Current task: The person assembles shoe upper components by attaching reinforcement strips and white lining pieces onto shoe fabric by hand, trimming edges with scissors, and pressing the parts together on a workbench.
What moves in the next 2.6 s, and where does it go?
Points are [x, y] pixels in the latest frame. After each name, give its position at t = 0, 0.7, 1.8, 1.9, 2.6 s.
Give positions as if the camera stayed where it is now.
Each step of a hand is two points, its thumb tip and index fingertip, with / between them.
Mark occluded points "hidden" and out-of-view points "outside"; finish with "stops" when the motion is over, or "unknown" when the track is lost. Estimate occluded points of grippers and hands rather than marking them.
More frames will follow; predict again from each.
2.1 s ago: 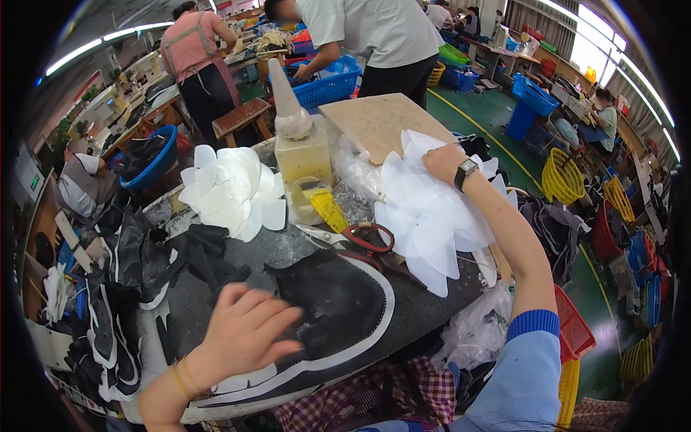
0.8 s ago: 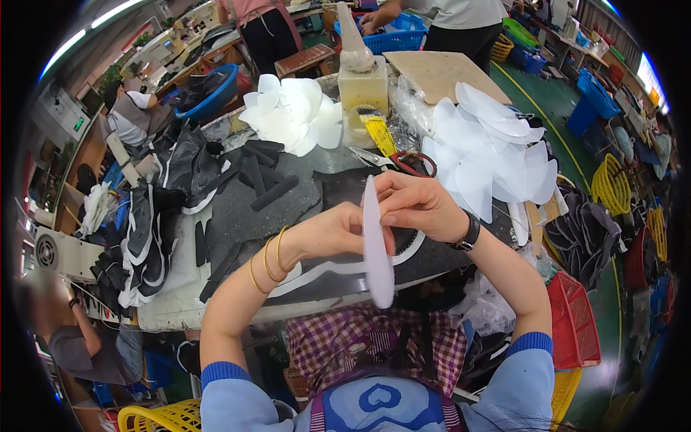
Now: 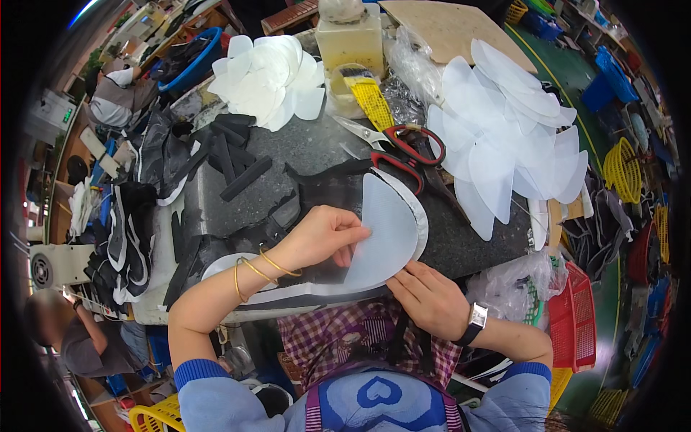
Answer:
translucent white half-moon toe piece: [385, 229] [400, 235] [403, 240] stops
black shoe upper with white edging: [318, 272] [311, 269] [312, 240] stops
stack of black fur-lined pieces: hidden hidden [464, 324] [468, 325] [520, 365]
left hand: [366, 232]/[360, 245] [366, 227]/[360, 215] [434, 361]/[443, 354] [434, 361]/[443, 354] [413, 352]/[420, 343]
right hand: [407, 294]/[395, 279] [423, 268]/[422, 253] [433, 340]/[467, 340] [440, 335]/[472, 340] [534, 371]/[543, 362]

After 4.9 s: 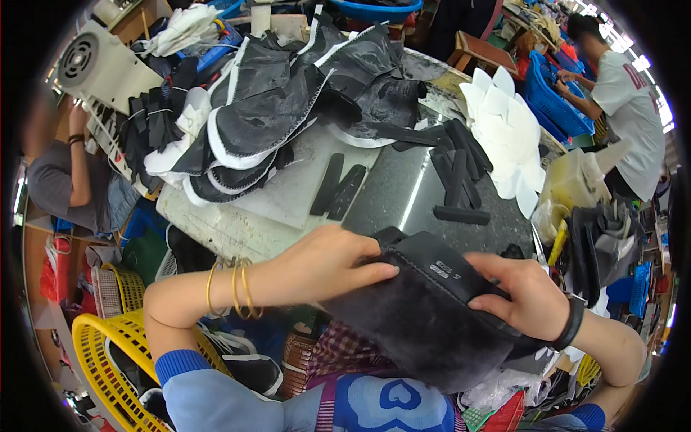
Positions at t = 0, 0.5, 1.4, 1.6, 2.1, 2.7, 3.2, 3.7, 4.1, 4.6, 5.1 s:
black fur lining piece: [426, 313] [411, 287] [413, 285] [409, 285] [426, 288] [433, 290] [429, 298] [438, 327] [442, 342] [449, 340] [456, 341]
left hand: [392, 282]/[368, 275] [376, 267]/[352, 261] [369, 258]/[345, 261] [346, 258]/[326, 263] [367, 269]/[393, 250] [390, 259]/[415, 240] [420, 278]/[418, 259] [424, 292]/[416, 278] [433, 310]/[428, 297] [462, 306]/[459, 293] [447, 313]/[474, 296]
right hand: [474, 308]/[466, 273] [446, 288]/[429, 271] [438, 268]/[402, 238] [442, 265]/[399, 237] [440, 256]/[415, 231] [454, 277]/[464, 274] [455, 279]/[466, 272] [481, 316]/[501, 308] [485, 325]/[501, 323] [493, 320]/[510, 313] [515, 302]/[529, 296]

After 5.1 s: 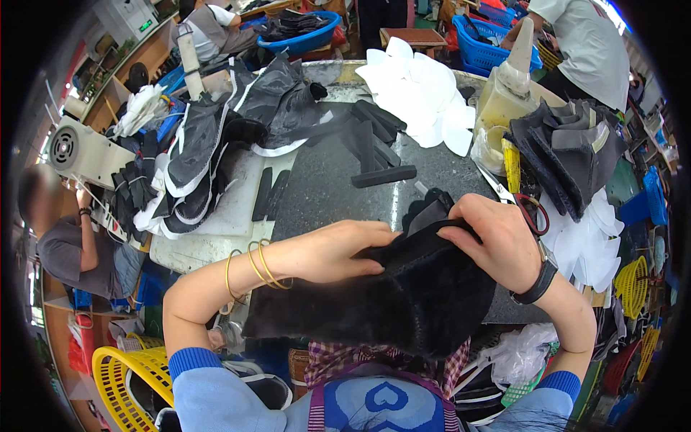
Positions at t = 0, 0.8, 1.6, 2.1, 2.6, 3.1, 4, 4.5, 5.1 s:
white notched heel piece: hidden hidden hidden hidden hidden hidden [333, 260] [341, 276] hidden
black fur lining piece: [394, 297] [402, 282] [405, 295] [417, 287] [417, 275] [393, 253] [379, 230] [350, 238] [370, 249]
left hand: [378, 270]/[404, 245] [396, 252]/[406, 239] [423, 245]/[426, 226] [414, 244]/[426, 235] [422, 217]/[425, 202] [358, 222]/[363, 207] [338, 290]/[347, 272] [311, 275]/[334, 250] [323, 289]/[334, 262]
right hand: [448, 234]/[462, 221] [449, 225]/[459, 216] [443, 240]/[449, 229] [446, 221]/[436, 213] [450, 221]/[437, 203] [459, 191]/[454, 185] [359, 213]/[366, 214] [368, 253]/[368, 242] [426, 263]/[410, 253]

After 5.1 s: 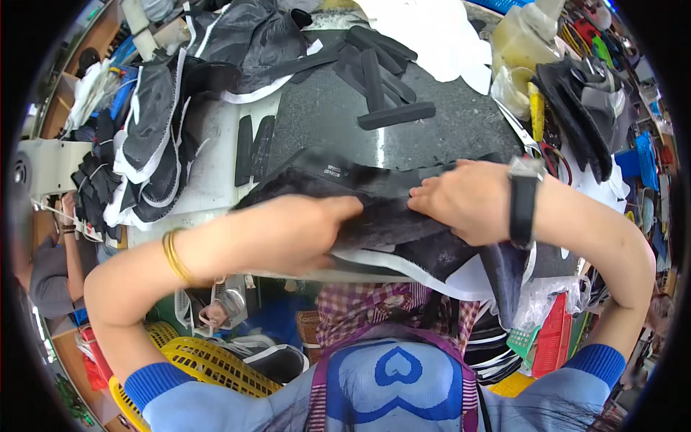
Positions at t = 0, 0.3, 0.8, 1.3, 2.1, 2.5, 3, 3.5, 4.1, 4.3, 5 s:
black shoe upper with white edging: [432, 259] [432, 259] [451, 233] [334, 255] [461, 276] [473, 277] [466, 278] [421, 272] [387, 365] [351, 335] [328, 345]
black fur lining piece: [389, 205] [439, 204] [379, 184] [412, 213] [422, 211] [421, 205] [411, 213] [415, 215] [363, 315] [353, 293] [377, 310]
left hand: [339, 260]/[345, 223] [454, 253]/[431, 205] [435, 225]/[419, 197] [423, 281]/[442, 228] [467, 285]/[463, 242] [453, 269]/[465, 236] [440, 283]/[465, 258] [485, 216]/[470, 181] [314, 315]/[311, 320] [318, 266]/[315, 271] [348, 322]/[340, 301]
right hand: [455, 220]/[434, 206] [467, 203]/[459, 188] [463, 308]/[452, 262] [517, 248]/[512, 231] [506, 208]/[517, 200] [505, 208]/[516, 195] [504, 219]/[517, 202] [509, 228]/[517, 213] [402, 288]/[417, 273] [395, 263]/[403, 247] [409, 301]/[397, 291]

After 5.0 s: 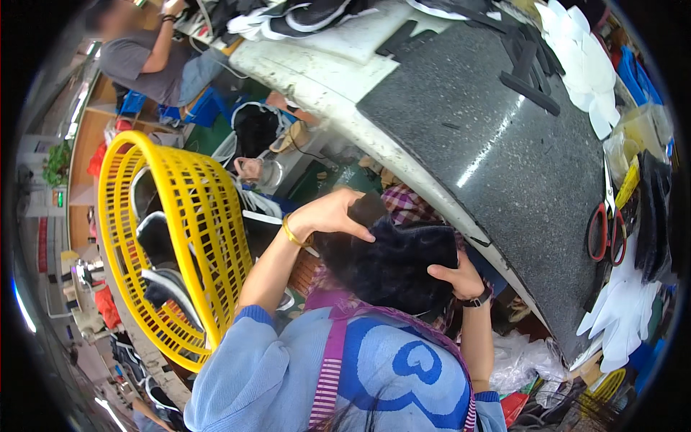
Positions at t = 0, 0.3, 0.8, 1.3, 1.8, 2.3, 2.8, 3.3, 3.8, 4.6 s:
black shoe upper with white edging: [329, 254] [400, 269] [131, 319] [149, 260] [149, 260] [149, 260] [149, 260] [149, 260] hidden hidden
black fur lining piece: [394, 259] [397, 241] [107, 298] [146, 263] [146, 263] [146, 263] [146, 263] [146, 263] hidden hidden
black shoe upper with white edging: outside outside outside outside outside [517, 205] [481, 171] stops
black reinforcement strip: hidden hidden hidden [406, 43] [406, 43] [406, 43] [422, 39] [410, 26] [404, 3] [459, 94]
black reinforcement strip: hidden hidden hidden hidden hidden hidden hidden hidden [415, 8] [446, 36]
left hand: [368, 240]/[376, 218] [407, 206]/[417, 185] [67, 247]/[62, 237] [196, 74]/[191, 76] [473, 21]/[509, 1] [468, 202]/[495, 173] [421, 55]/[409, 48] [414, 27]/[411, 25] outside [460, 111]/[450, 116]
right hand: [431, 267]/[426, 252] [486, 284]/[477, 270] [154, 251]/[108, 272] [312, 216]/[294, 203] [547, 158]/[512, 109] [597, 290]/[619, 266] [500, 108]/[497, 90] [417, 36]/[418, 28] [428, 19]/[425, 4] [498, 111]/[492, 95]

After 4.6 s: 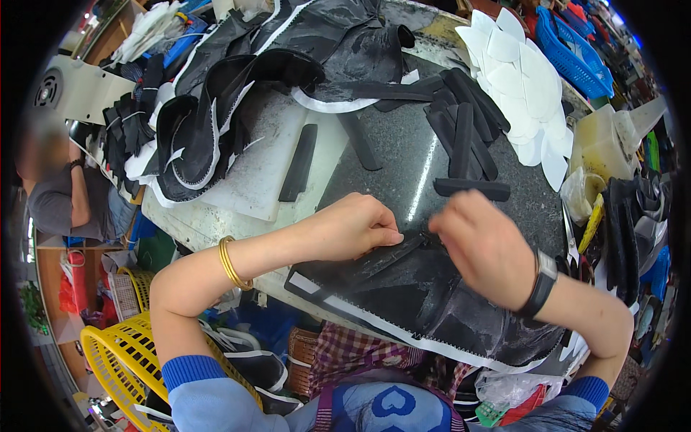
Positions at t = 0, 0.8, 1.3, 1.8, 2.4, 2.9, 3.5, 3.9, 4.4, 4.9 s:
black shoe upper with white edging: [437, 302] [437, 302] [451, 318] [460, 304] [460, 304] [460, 304] [460, 304] [460, 304] [486, 317] [488, 285]
black reinforcement strip: [394, 248] [366, 267] [368, 269] [380, 281] [396, 298] stops
white notched heel piece: hidden hidden hidden [531, 126] [559, 144] [430, 302] [447, 311] [438, 310] [441, 304] [406, 296]
left hand: [398, 238]/[388, 240] [360, 253]/[345, 267] [340, 286]/[336, 271] [400, 277]/[397, 258] [438, 87]/[457, 139] [388, 284]/[375, 289] [418, 326]/[448, 305] [416, 322]/[442, 303] [423, 309]/[438, 301] [376, 308]/[395, 297]
right hand: [443, 242]/[433, 224] [440, 266]/[420, 239] [426, 279]/[382, 264] [527, 108]/[537, 108] [575, 152]/[570, 112] [475, 305]/[468, 298] [466, 307]/[477, 304] [423, 338]/[460, 299] [443, 323]/[455, 307] [492, 351]/[499, 335]

